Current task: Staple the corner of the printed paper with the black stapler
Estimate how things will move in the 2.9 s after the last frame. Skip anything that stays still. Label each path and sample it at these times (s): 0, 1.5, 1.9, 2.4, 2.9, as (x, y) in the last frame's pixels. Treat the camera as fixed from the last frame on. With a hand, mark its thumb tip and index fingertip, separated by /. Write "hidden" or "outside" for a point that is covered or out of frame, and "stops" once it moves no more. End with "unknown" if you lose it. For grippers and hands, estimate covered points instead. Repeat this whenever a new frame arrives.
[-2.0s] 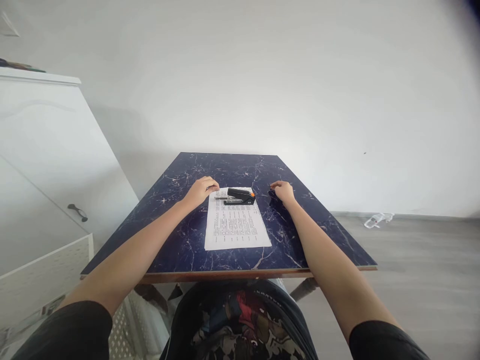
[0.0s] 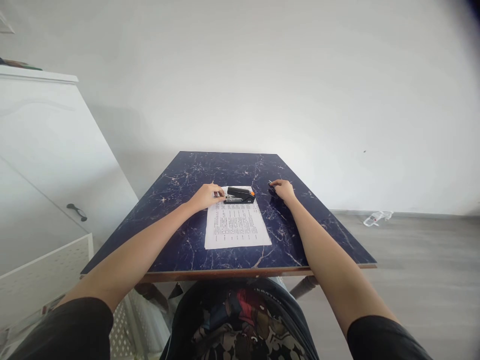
left hand: (225, 199)/(223, 199) (224, 200)/(224, 196) (222, 199)/(225, 194) (227, 198)/(230, 194) (224, 187)/(223, 185)
right hand: (277, 190)/(270, 185) (240, 199)/(237, 193) stops

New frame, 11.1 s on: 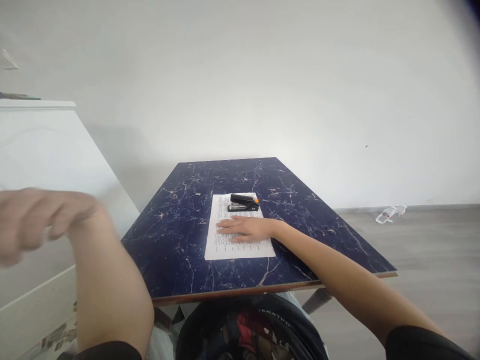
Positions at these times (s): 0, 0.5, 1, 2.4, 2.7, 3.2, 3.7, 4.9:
black stapler with orange button: (244, 203) (242, 203) (272, 188) (262, 195) (262, 196) (259, 197) (267, 193) (251, 194)
printed white paper: (239, 225) (239, 225) (240, 224) (242, 227) (242, 227) (242, 227) (242, 226) (254, 222)
right hand: (236, 243)/(220, 236) (244, 204)/(239, 194) (273, 190)/(270, 182) (264, 191)/(255, 189) (263, 192)/(254, 190) (262, 196)/(254, 195) (269, 189)/(261, 185) (255, 196)/(251, 188)

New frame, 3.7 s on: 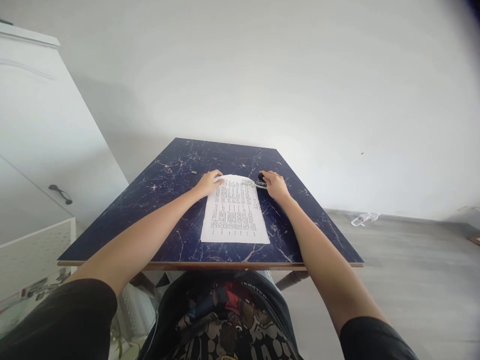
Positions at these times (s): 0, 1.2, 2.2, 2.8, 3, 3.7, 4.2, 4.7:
black stapler with orange button: (263, 181) (247, 179) (242, 186) (242, 187) (243, 186) (239, 179) (242, 174) (242, 186)
printed white paper: (234, 208) (246, 206) stops
left hand: (222, 180)/(223, 178) (230, 199)/(233, 185) (230, 198)/(233, 186) (225, 191)/(226, 187) (223, 190)/(223, 186) (227, 175)/(228, 173) (219, 173)/(224, 172) (235, 177)/(239, 175)
right hand: (265, 177)/(258, 173) (251, 182)/(249, 173) (253, 187)/(249, 184) (246, 194)/(246, 187) (247, 191)/(247, 186) (251, 184)/(243, 181) (256, 179)/(250, 174) (241, 190)/(244, 188)

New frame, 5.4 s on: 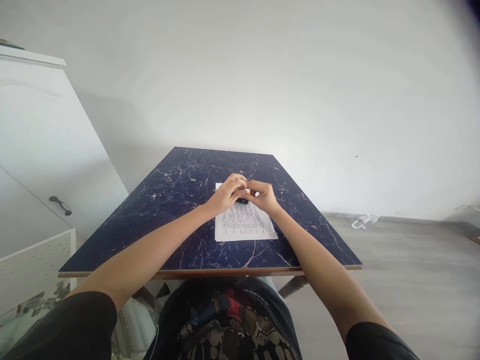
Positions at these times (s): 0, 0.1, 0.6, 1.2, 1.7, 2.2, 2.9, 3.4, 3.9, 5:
black stapler with orange button: (241, 198) (241, 198) (241, 198) (241, 198) (241, 198) (241, 198) (241, 198) (236, 192) (236, 193) (270, 202)
printed white paper: (244, 213) (244, 213) (244, 213) (244, 213) (244, 213) (244, 213) (244, 213) (244, 213) (244, 213) (278, 224)
left hand: (244, 189)/(246, 188) (226, 177)/(229, 176) (193, 182)/(197, 182) (215, 179)/(210, 178) (221, 193)/(221, 191) (221, 194)/(220, 192) (216, 193)/(216, 188) (223, 192)/(225, 186) (224, 192)/(226, 188) (211, 185)/(213, 183)
right hand: (242, 193)/(242, 190) (251, 184)/(252, 178) (277, 188)/(278, 186) (279, 186)/(284, 181) (278, 188)/(279, 185) (277, 188)/(277, 186) (262, 184)/(261, 184) (242, 201)/(241, 186) (242, 201)/(241, 188) (275, 215)/(272, 204)

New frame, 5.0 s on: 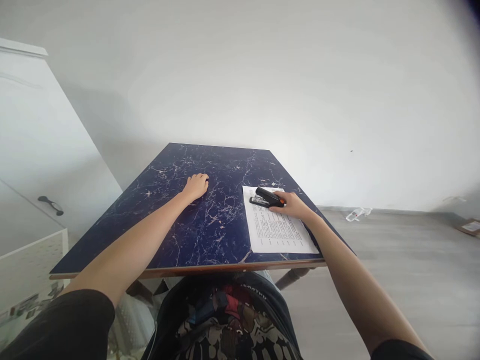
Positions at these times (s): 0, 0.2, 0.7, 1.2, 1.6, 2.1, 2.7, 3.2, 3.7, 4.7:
black stapler with orange button: (266, 198) (267, 199) (267, 199) (267, 199) (267, 199) (264, 198) (176, 193) (166, 195) stops
printed white paper: (275, 219) (274, 219) (274, 219) (274, 219) (274, 219) (273, 219) (178, 216) (167, 218) stops
left hand: (207, 182)/(209, 180) (206, 182)/(208, 179) (206, 182)/(208, 179) (206, 182)/(208, 179) (206, 182)/(208, 179) (166, 169)/(156, 167) (149, 179)/(142, 185) stops
right hand: (271, 210)/(268, 199) (299, 179)/(292, 185) (285, 188)/(285, 184) (293, 188)/(293, 179) (285, 180)/(279, 182) (268, 209)/(261, 202) (175, 204)/(173, 196) (232, 167)/(231, 166) (251, 179)/(254, 176) (214, 183)/(208, 182)

